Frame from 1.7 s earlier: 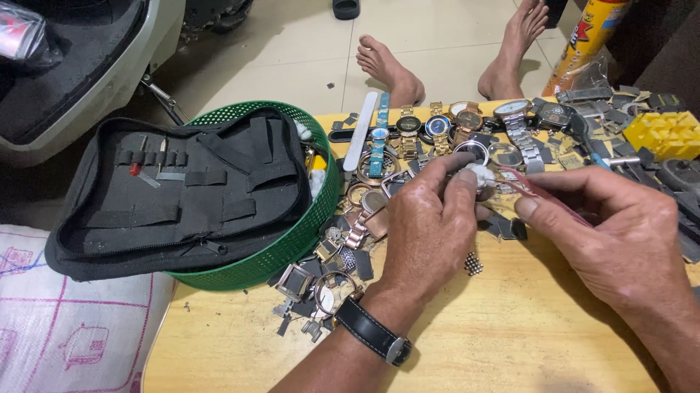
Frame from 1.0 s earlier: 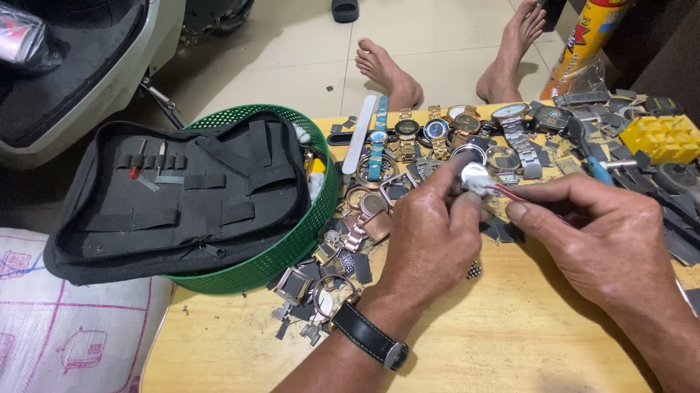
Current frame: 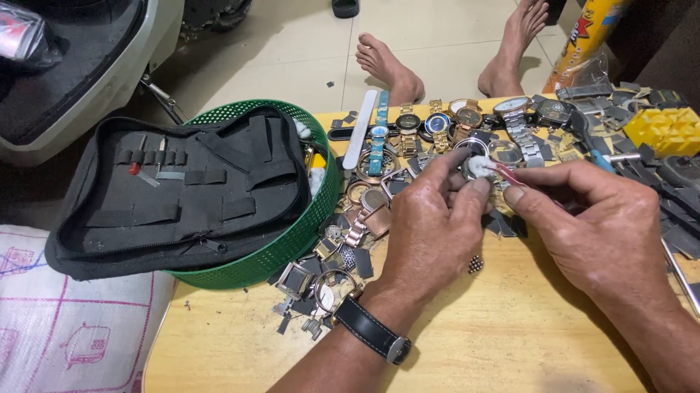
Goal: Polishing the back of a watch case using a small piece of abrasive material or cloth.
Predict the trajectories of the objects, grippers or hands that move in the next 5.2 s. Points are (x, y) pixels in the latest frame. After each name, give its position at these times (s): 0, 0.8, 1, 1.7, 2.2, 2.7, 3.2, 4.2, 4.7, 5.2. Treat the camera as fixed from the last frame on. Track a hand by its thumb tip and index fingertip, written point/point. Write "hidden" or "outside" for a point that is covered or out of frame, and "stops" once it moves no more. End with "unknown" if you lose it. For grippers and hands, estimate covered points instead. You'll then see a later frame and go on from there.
red tweezers: (518, 182) (523, 184) (517, 190) (516, 189) (514, 181) (519, 180) (522, 180) (533, 185) (514, 187) (519, 186)
left hand: (483, 187)/(467, 149) (475, 176)/(469, 148) (468, 173)/(468, 157) (461, 179)/(469, 152) (480, 192)/(472, 149) (479, 190)/(466, 146) (476, 183)/(455, 140) (458, 169)/(461, 148) (456, 173)/(470, 150) (468, 189)/(463, 134)

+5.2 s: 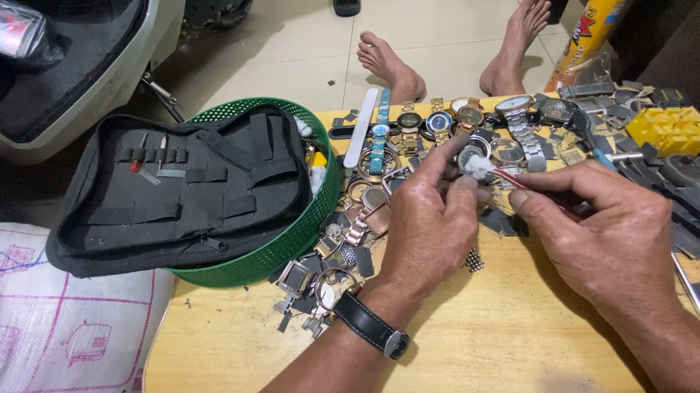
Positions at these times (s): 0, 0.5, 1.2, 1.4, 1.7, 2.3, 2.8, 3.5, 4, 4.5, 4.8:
red tweezers: (521, 186) (528, 187) (520, 181) (529, 180) (527, 179) (540, 168) (541, 171) (498, 158) (543, 150) (567, 146) (603, 151)
white cotton wad: (478, 166) (481, 176) (484, 170) (492, 164) (499, 162) (502, 152) (501, 155) (458, 147) (387, 158) (316, 170) (316, 170)
small round watch case with dark dial: (470, 159) (478, 184) (480, 172) (482, 168) (476, 162) (418, 131) (421, 133) hidden hidden (424, 138) (424, 138)
left hand: (470, 188)/(465, 133) (465, 179)/(483, 166) (472, 194)/(480, 147) (481, 191)/(483, 149) (476, 186)/(468, 140) (427, 133)/(417, 109) (422, 144)/(417, 119) (424, 158)/(430, 140) (378, 132)/(342, 103) (444, 160)/(447, 168) (491, 259)/(460, 237)
right hand: (522, 204)/(526, 186) (524, 210)/(525, 185) (524, 203)/(523, 186) (527, 198)/(529, 177) (527, 199)/(532, 178) (543, 188)/(550, 169) (539, 192)/(548, 174) (495, 175)/(497, 158) (364, 163)/(373, 174) (567, 161)/(568, 141) (614, 159)/(592, 131)

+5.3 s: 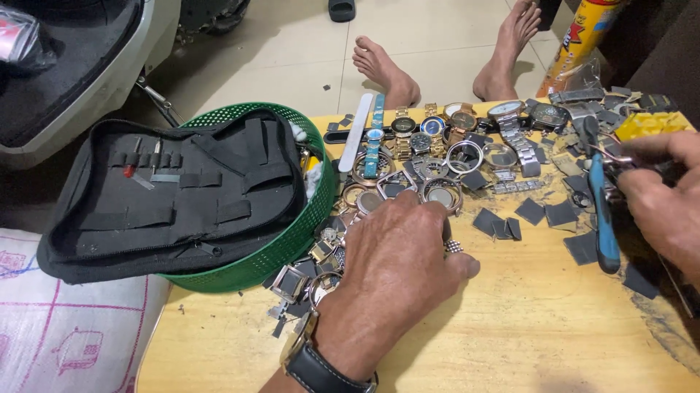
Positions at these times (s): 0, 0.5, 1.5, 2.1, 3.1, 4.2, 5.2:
red tweezers: (621, 160) (651, 173) stops
short beaded metal watch band piece: (453, 247) (465, 241) (494, 228) (498, 225) (495, 207) (482, 182) (524, 179)
small dark sandpaper square: (581, 249) (579, 256) (505, 235) (507, 237) (506, 220) (492, 205) hidden
left hand: (467, 266)/(438, 254) (454, 216)/(439, 219) (486, 229)/(493, 199) (495, 238)/(500, 223) (489, 230)/(488, 198) (480, 218)/(480, 198) (512, 218)/(500, 210)
right hand: (634, 177)/(633, 147) (590, 253)/(594, 247) (522, 241)/(508, 214) (521, 243)/(518, 200) (520, 222)/(526, 192) (498, 219)/(492, 203) (518, 209)/(502, 179)

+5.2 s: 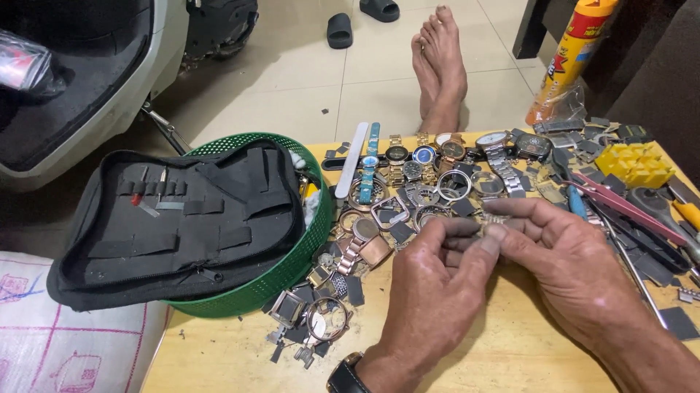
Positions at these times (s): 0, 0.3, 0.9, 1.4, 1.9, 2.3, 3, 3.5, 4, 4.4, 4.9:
short beaded metal watch band piece: (493, 221) (487, 234) hidden hidden hidden (494, 242) hidden hidden (490, 244) (484, 234) (477, 221)
left hand: (495, 246)/(486, 237) (497, 253)/(497, 247) (484, 248)/(490, 241) (485, 245)/(494, 252) (482, 237)/(489, 248) (486, 242)/(496, 249) (481, 237)/(490, 248) (480, 238)/(489, 248) (485, 239)/(494, 250) (471, 227)/(475, 239) (473, 236)/(485, 239)
right hand: (503, 235)/(489, 206) (504, 227)/(492, 218) (496, 228)/(483, 223) (499, 223)/(492, 238) (498, 229)/(484, 230) (503, 213)/(501, 241) (497, 226)/(485, 226) (497, 227)/(484, 229) (500, 218)/(491, 237) (492, 229)/(482, 249) (493, 235)/(481, 247)

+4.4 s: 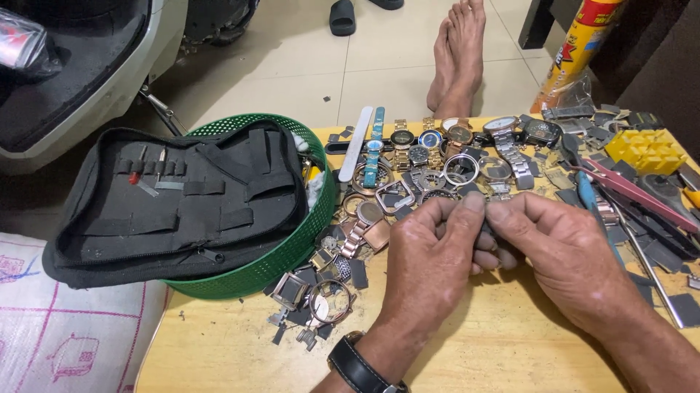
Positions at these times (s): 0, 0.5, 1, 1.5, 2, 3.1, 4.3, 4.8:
short beaded metal watch band piece: (494, 217) (487, 204) (481, 207) (476, 210) (471, 213) hidden (497, 234) (489, 219)
small dark sandpaper square: hidden (495, 216) (491, 219) (488, 221) (484, 223) (481, 210) hidden hidden
left hand: (481, 210)/(484, 222) (482, 219)/(494, 223) (480, 218)/(494, 226) (500, 245)/(501, 221) (464, 221)/(470, 213) (486, 231)/(468, 193) (485, 240)/(475, 197) (479, 234)/(472, 198)
right hand: (500, 215)/(488, 235) (501, 221)/(488, 233) (495, 223)/(478, 236) (505, 208)/(496, 233) (503, 212)/(495, 210) (492, 221)/(479, 221) (497, 205)/(496, 230) (508, 203)/(495, 215)

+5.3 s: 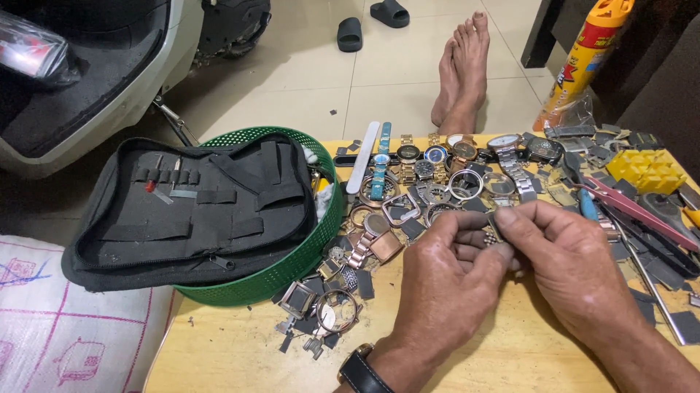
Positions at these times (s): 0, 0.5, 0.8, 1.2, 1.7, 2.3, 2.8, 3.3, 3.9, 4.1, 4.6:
short beaded metal watch band piece: (491, 237) (495, 235) (493, 238) (479, 230) (484, 218) (486, 220) (488, 221) (489, 218) (486, 216) (491, 215) (476, 216)
small dark sandpaper square: (492, 222) (494, 221) (491, 229) (488, 239) (497, 221) hidden hidden hidden (504, 215) (499, 222) (505, 221)
left hand: (504, 257)/(495, 228) (491, 253)/(490, 213) (485, 257)/(479, 207) (476, 240)/(464, 201) (486, 238)/(484, 221) (487, 247)/(495, 205) (500, 248)/(482, 204) (484, 239)/(485, 221) (477, 230)/(478, 218) (487, 234)/(482, 213) (473, 239)/(469, 215)
right hand: (509, 223)/(499, 230) (510, 219)/(498, 238) (510, 217)/(501, 243) (499, 232)/(502, 257) (502, 230)/(489, 241) (499, 225)/(499, 247) (506, 221)/(495, 240) (497, 240)/(484, 235) (520, 218)/(511, 209) (512, 221)/(502, 219) (524, 216)/(509, 211)

